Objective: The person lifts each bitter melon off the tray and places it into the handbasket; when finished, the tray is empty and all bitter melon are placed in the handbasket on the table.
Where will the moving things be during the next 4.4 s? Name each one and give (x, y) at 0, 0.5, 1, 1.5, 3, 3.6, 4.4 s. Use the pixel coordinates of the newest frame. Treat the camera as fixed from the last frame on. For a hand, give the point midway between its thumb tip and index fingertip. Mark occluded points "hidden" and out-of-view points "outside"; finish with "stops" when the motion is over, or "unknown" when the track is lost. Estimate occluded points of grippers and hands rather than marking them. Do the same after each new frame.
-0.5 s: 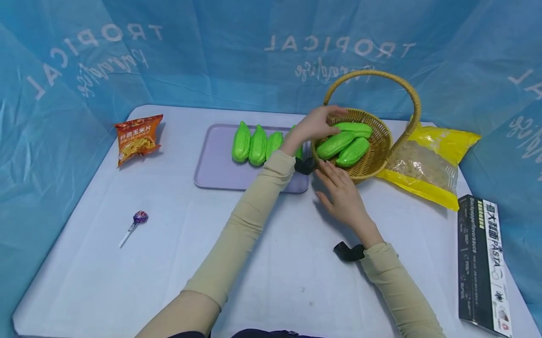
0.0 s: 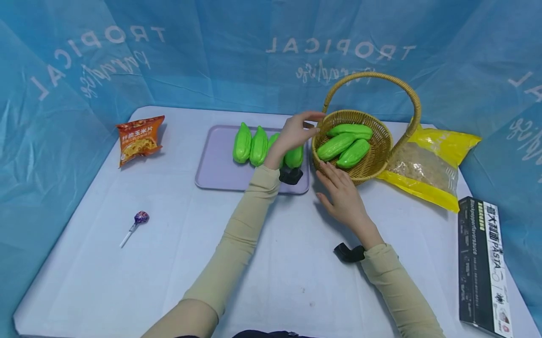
green bitter melon: (242, 144) (242, 144) (242, 144) (242, 144) (243, 144) (243, 144) (241, 124)
left hand: (315, 123) (286, 114) (250, 107) (231, 109) (237, 130) (238, 134) (236, 115)

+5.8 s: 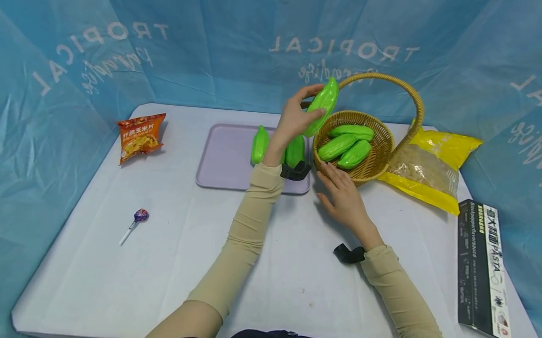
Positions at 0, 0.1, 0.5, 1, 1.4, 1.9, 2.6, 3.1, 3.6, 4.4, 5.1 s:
green bitter melon: (323, 107) (329, 108) (350, 109) (369, 108) (373, 116) (375, 128) (374, 141) (378, 146) stops
left hand: (318, 99) (325, 100) (347, 103) (365, 102) (369, 108) (370, 118) (360, 124) (364, 121) (365, 121) (356, 112) (339, 112)

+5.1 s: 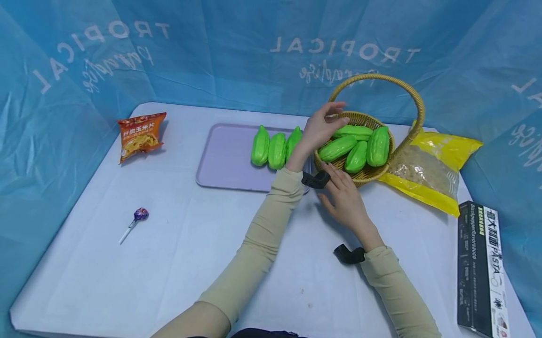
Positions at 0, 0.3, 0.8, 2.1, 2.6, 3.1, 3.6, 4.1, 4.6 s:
green bitter melon: (261, 147) (261, 147) (261, 147) (261, 147) (261, 147) (261, 147) (262, 147) (263, 146) (257, 135)
left hand: (340, 112) (330, 106) (309, 103) (263, 107) (255, 115) (254, 127) (256, 134) (256, 135) (250, 126)

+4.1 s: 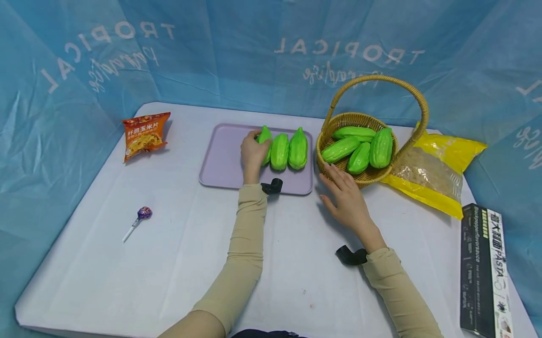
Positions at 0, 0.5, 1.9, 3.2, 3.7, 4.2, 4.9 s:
green bitter melon: (266, 146) (260, 135) (264, 104) (339, 109) (354, 108) (361, 111) (367, 118)
left hand: (259, 135) (254, 126) (258, 95) (334, 106) (351, 105) (358, 108) (364, 116)

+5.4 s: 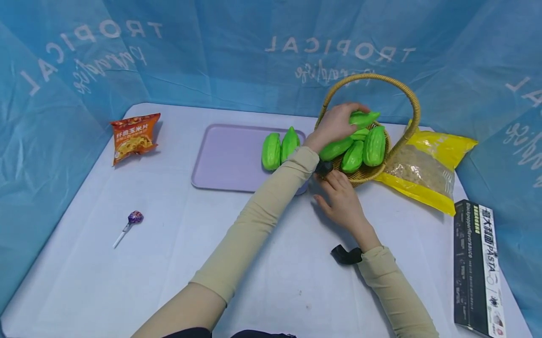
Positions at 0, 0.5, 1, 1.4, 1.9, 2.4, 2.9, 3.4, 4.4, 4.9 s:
green bitter melon: (361, 120) (359, 127) (347, 132) stops
left hand: (357, 119) (354, 120) (357, 121) (356, 115) (329, 101) (298, 104) (282, 113) (270, 125) (267, 136) (269, 138)

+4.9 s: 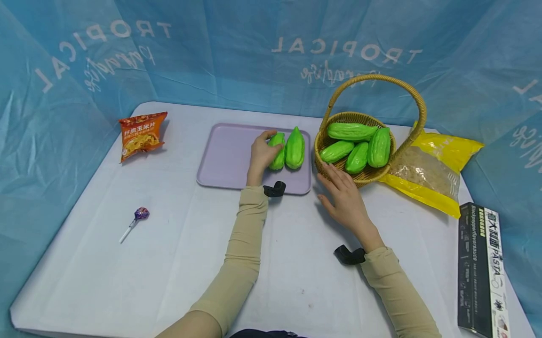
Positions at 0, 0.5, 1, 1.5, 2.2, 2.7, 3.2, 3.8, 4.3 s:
green bitter melon: (277, 152) (274, 150) (273, 141) (270, 131) (282, 115) (293, 105) (312, 103) (341, 106) (356, 118)
left hand: (274, 138) (270, 137) (266, 128) (264, 118) (276, 102) (289, 93) (310, 91) (339, 100) (356, 113)

